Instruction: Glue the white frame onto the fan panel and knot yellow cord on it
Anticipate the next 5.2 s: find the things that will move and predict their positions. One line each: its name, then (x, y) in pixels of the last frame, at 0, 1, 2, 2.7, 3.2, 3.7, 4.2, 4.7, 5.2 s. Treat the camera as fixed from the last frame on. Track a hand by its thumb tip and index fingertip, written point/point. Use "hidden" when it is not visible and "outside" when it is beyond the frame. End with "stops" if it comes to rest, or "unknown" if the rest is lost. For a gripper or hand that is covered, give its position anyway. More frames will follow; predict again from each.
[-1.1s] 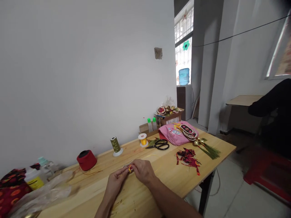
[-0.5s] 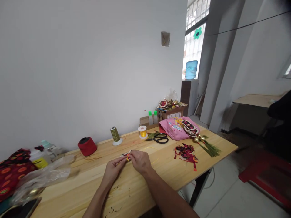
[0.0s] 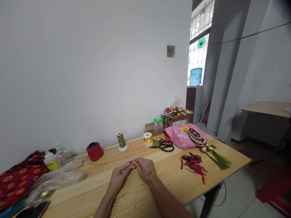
right hand: (137, 163)/(136, 164) (137, 163)/(137, 163) (138, 162)/(135, 164) (135, 164)/(134, 164) (136, 166)/(134, 168) (137, 163)/(135, 165) (136, 164)/(134, 165) (137, 163)/(136, 165) (135, 165)/(134, 169)

